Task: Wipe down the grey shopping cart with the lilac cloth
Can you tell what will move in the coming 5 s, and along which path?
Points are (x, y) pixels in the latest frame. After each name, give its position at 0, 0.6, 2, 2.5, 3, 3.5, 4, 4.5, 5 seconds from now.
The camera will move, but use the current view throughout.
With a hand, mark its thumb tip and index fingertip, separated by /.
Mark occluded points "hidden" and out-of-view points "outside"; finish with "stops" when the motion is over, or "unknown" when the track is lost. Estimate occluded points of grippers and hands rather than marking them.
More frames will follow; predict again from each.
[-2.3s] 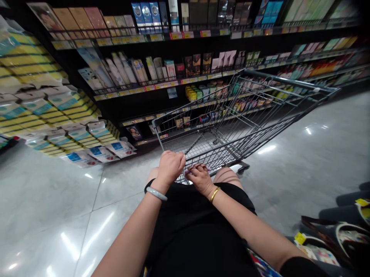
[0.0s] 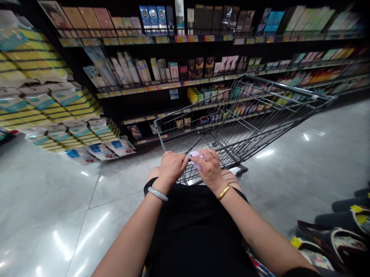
lilac cloth: (197, 159) (202, 158) (194, 158) (194, 162) (197, 152) (194, 155) (190, 164) (194, 163) (198, 165)
right hand: (196, 161)/(192, 158) (201, 159)/(197, 156) (191, 159)/(189, 157) (189, 161)/(188, 156) (195, 151)/(193, 149) (191, 154)/(188, 152) (189, 171)/(185, 166) (190, 169)/(189, 160) (197, 168)/(193, 164)

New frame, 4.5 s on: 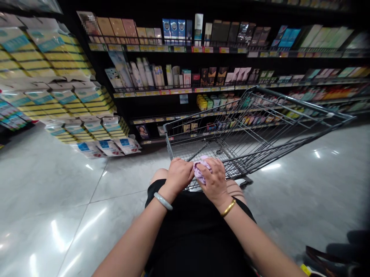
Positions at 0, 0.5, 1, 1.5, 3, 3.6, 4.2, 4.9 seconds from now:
lilac cloth: (201, 169) (205, 172) (200, 176) (202, 174) (204, 172) (206, 171) (200, 166) (203, 178)
right hand: (197, 175)/(196, 165) (204, 174)/(200, 170) (199, 177)/(195, 174) (201, 174)/(197, 173) (204, 172)/(201, 171) (204, 171)/(202, 169) (200, 170)/(197, 168) (203, 176)/(200, 174)

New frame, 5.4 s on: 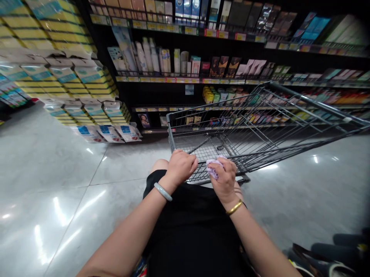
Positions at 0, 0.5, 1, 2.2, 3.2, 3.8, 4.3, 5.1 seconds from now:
grey wire shopping cart: (247, 136) (247, 136) (247, 137) (246, 135) (237, 137) (235, 138) (231, 137) (214, 128)
lilac cloth: (214, 167) (211, 170) (206, 167) (234, 166) (220, 176) (223, 179) (223, 174) (213, 165)
left hand: (197, 160)/(192, 165) (197, 160)/(192, 165) (197, 160)/(192, 165) (207, 164)/(201, 171) (194, 162)/(187, 172) (193, 162)/(187, 173) (193, 160)/(188, 171) (209, 155)/(205, 162)
right hand: (211, 168)/(210, 166) (210, 169)/(208, 167) (205, 167)/(203, 165) (229, 166)/(228, 161) (218, 176)/(217, 171) (222, 178)/(220, 172) (223, 173)/(221, 166) (214, 163)/(214, 162)

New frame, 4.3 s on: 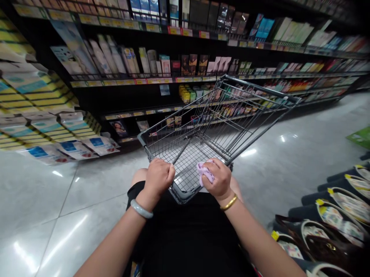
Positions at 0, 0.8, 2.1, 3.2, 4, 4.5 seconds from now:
grey wire shopping cart: (207, 135) (191, 129) (187, 132) (169, 133) (160, 132) (164, 131)
lilac cloth: (205, 173) (195, 166) (221, 156) (202, 155) (204, 170) (211, 168)
left hand: (174, 165)/(170, 177) (190, 157)/(187, 164) (192, 165)/(183, 170) (197, 164)/(189, 171) stops
right hand: (204, 173)/(202, 166) (196, 164)/(195, 162) (220, 155)/(220, 152) (202, 156)/(200, 152) (201, 169)/(202, 166) (209, 166)/(211, 162)

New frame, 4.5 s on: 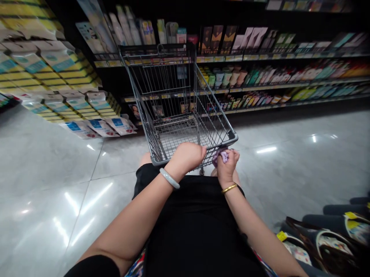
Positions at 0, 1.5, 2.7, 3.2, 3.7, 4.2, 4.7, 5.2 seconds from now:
lilac cloth: (222, 157) (209, 162) (196, 163) (189, 165) (176, 157) (174, 145) (174, 145) (177, 151)
left hand: (207, 147)/(197, 155) (206, 147)/(197, 154) (181, 152)/(173, 160) (180, 151)/(174, 160) (170, 153)/(168, 161) stops
right hand: (220, 155)/(223, 151) (211, 160)/(212, 157) (194, 163)/(192, 160) (187, 166)/(184, 164) (172, 156)/(172, 152) (169, 149)/(169, 145) (174, 150)/(170, 142) (177, 166)/(172, 152)

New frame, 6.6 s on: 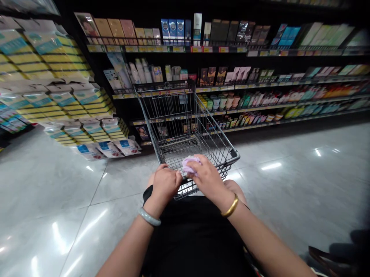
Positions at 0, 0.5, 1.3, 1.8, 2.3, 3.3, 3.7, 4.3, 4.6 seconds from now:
lilac cloth: (190, 164) (187, 171) (187, 171) (197, 167) (198, 166) (194, 187) (195, 188) (199, 183) (199, 184)
right hand: (189, 176)/(186, 166) (188, 180)/(185, 171) (186, 179)/(185, 168) (193, 178)/(192, 168) (196, 176)/(193, 169) (192, 191)/(187, 191) (195, 191)/(190, 190) (198, 187)/(193, 188) (199, 186)/(194, 186)

